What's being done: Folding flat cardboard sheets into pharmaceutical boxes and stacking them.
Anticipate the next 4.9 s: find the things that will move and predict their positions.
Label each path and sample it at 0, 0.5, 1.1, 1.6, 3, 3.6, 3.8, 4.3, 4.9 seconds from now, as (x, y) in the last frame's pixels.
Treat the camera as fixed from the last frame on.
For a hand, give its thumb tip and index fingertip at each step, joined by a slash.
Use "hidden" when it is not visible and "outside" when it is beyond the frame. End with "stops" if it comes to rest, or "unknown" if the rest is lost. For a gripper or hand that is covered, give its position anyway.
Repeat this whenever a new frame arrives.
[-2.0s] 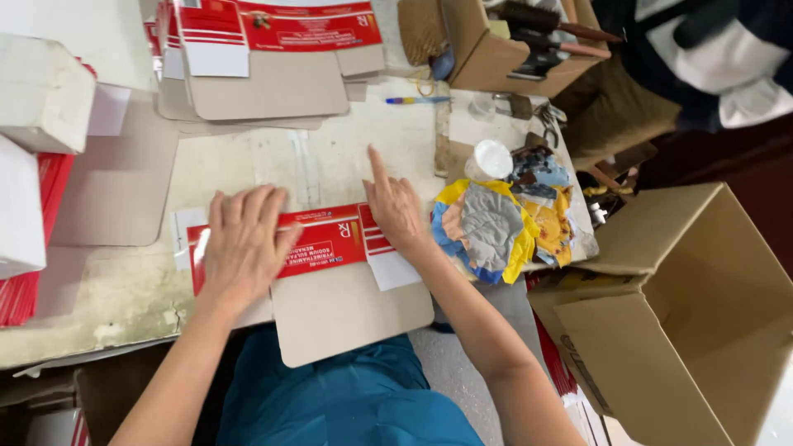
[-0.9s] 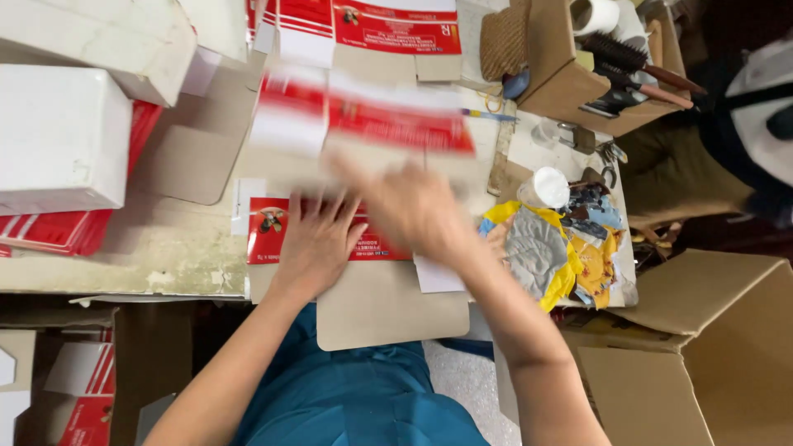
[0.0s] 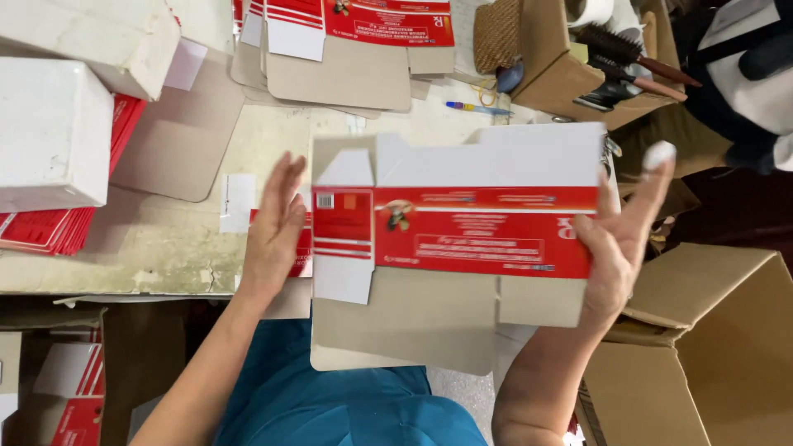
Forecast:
red and white cardboard medicine carton: (449, 254) (385, 259) (389, 257) (361, 262) (386, 264) (383, 267) stops
left hand: (309, 202)/(298, 159) (289, 186)/(313, 174) (290, 194)/(325, 186) (292, 215)/(263, 154) (345, 266)/(308, 195) (351, 266)/(313, 199) (352, 268)/(315, 201) (350, 262)/(309, 230) (366, 212)/(397, 155)
right hand: (580, 225)/(661, 166) (466, 208)/(519, 167) (450, 216)/(495, 172) (410, 237)/(459, 186) (585, 199)/(571, 176) (499, 220)/(483, 204) (498, 231)/(484, 214) (349, 204)/(319, 181) (457, 232)/(516, 203)

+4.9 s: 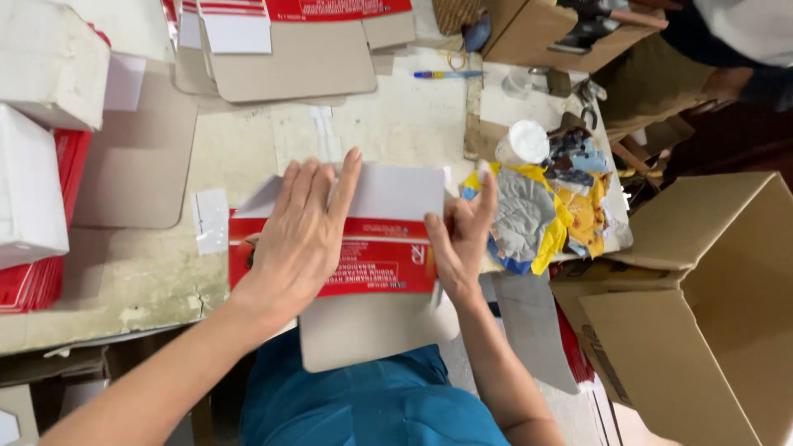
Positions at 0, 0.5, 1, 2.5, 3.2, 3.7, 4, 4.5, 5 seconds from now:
red and white cardboard medicine carton: (353, 270) (341, 293) (389, 285) (319, 247) (231, 276) stops
red and white cardboard medicine carton: (301, 31) (301, 31) (301, 31) (294, 60) (381, 223) (414, 258) (345, 282) (343, 262) (361, 266)
left hand: (325, 213)/(342, 148) (366, 265)/(341, 263) (403, 244)/(380, 238) (342, 209)/(327, 170) (259, 222)/(256, 194) (272, 202)/(278, 181) (232, 203)/(248, 184) (253, 219)/(217, 171) (316, 271)/(255, 214)
right hand: (430, 214)/(486, 173) (382, 251)/(377, 139) (387, 226)/(351, 131) (282, 127)/(226, 73) (490, 153)/(547, 97) (493, 211)/(544, 120) (408, 214)/(433, 155) (399, 217)/(433, 158) (484, 177)/(483, 147)

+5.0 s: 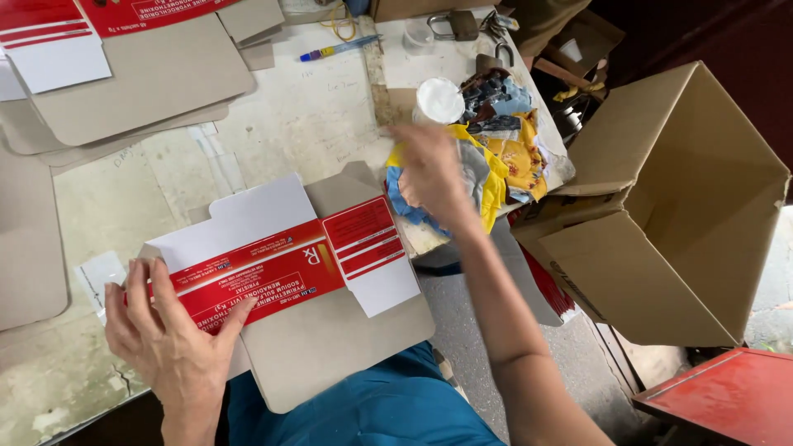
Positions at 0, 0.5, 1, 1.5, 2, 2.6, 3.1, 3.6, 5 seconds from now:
red and white cardboard medicine carton: (295, 287) (292, 285) (293, 284) (287, 288) (280, 289) (260, 308) (263, 328) (278, 314) (258, 296)
left hand: (253, 306)/(158, 270) (255, 304)/(166, 265) (251, 302)/(167, 260) (253, 302)/(164, 276) (256, 293)/(182, 290) (222, 236)/(211, 168) (287, 293)/(269, 293) (290, 264)/(268, 265) (267, 251)/(208, 204)
right hand: (400, 157)/(389, 128) (469, 115)/(440, 96) (398, 167)/(382, 142) (386, 174)/(371, 168) (213, 247)/(151, 247) (349, 217)/(403, 159) (313, 265)/(270, 163) (269, 236)/(159, 169) (175, 150)/(112, 39)

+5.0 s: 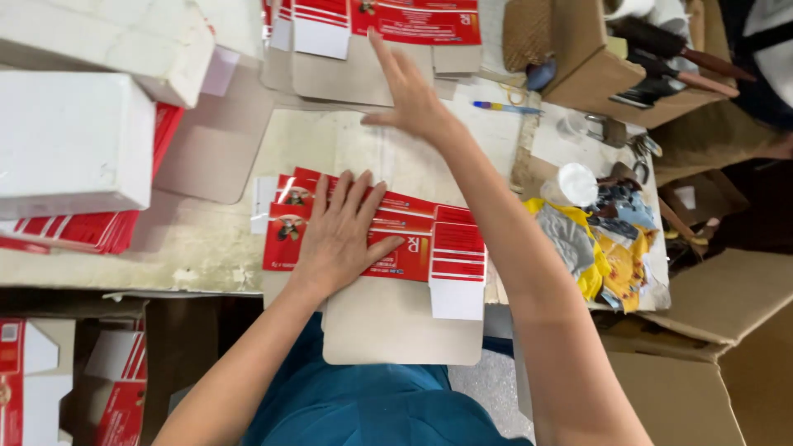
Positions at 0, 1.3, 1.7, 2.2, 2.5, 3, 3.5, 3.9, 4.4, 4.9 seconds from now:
red and white cardboard medicine carton: (382, 273) (311, 270) stops
red and white cardboard medicine carton: (384, 37) (473, 237) (428, 270) (378, 273) (397, 275) (411, 271) (402, 268) (401, 265) (402, 275) (374, 283)
left hand: (401, 241)/(378, 183) (317, 198)/(316, 172) (303, 192)/(325, 167) (293, 217)/(293, 187) (332, 253)/(314, 202) (361, 273)/(317, 206) (357, 271)/(317, 207) (362, 271)/(319, 206) (365, 265)/(321, 231) (363, 271)/(327, 222)
right hand: (363, 131)/(377, 39) (603, 187)/(699, 141) (500, 225)/(560, 165) (436, 244)/(494, 195) (441, 244)/(501, 193) (611, 199)/(586, 174) (532, 210)/(532, 188) (517, 215)/(511, 201) (367, 212)/(339, 192) (461, 236)/(522, 199)

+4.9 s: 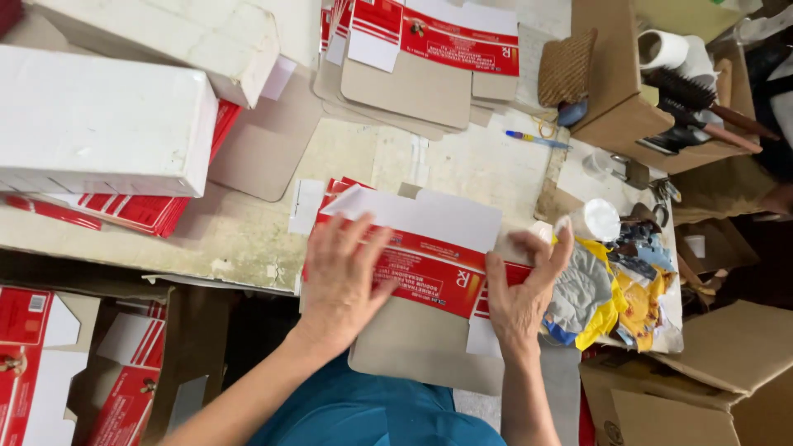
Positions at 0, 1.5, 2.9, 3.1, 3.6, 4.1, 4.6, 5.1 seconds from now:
red and white cardboard medicine carton: (415, 285) (424, 299) (416, 273) (318, 240) stops
red and white cardboard medicine carton: (428, 59) (428, 59) (450, 134) (437, 230) (449, 245) (480, 282) (426, 280) (416, 280)
left hand: (396, 275)/(373, 222) (445, 261)/(432, 260) (447, 248)/(430, 190) (443, 235)/(427, 184) (371, 196)/(373, 166) (381, 204)/(387, 173) (354, 193)/(377, 182) (332, 207)/(362, 210)
right hand: (494, 252)/(561, 222) (527, 235)/(540, 189) (431, 184)/(407, 149) (450, 294)/(452, 241) (588, 230)/(667, 196) (635, 263)/(652, 201) (512, 259)/(553, 207) (522, 248)/(550, 209)

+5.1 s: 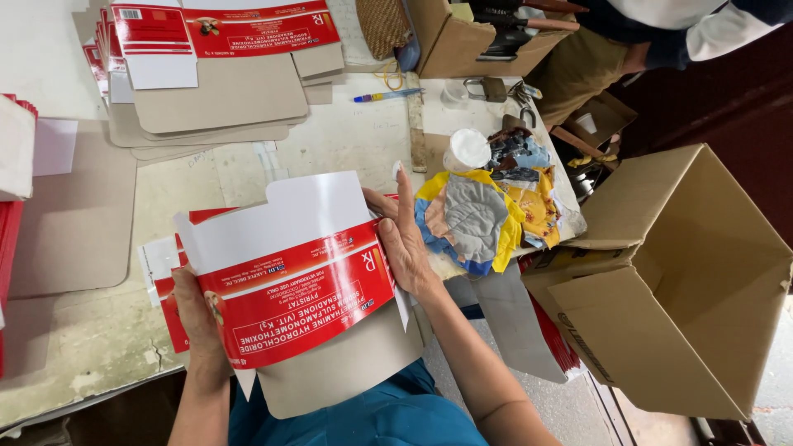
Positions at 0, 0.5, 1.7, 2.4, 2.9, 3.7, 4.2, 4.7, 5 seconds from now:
red and white cardboard medicine carton: (307, 300) (307, 301) (297, 293) (309, 295) (302, 293) (263, 324) (280, 338) (299, 326) (302, 327)
left hand: (179, 273)/(224, 255) (179, 274)/(221, 259) (210, 272)/(161, 233) (289, 306)/(206, 258) (291, 306)/(210, 262) (282, 309)/(217, 274) (303, 259)/(293, 232) (342, 293)/(330, 298) (336, 285)/(323, 284)
right hand: (387, 223)/(403, 170) (382, 222)/(400, 172) (356, 241)/(387, 178) (436, 199)/(412, 190) (425, 208)/(420, 202) (354, 232)/(371, 180) (359, 308)/(358, 201) (304, 248)/(233, 181) (382, 230)/(352, 147)

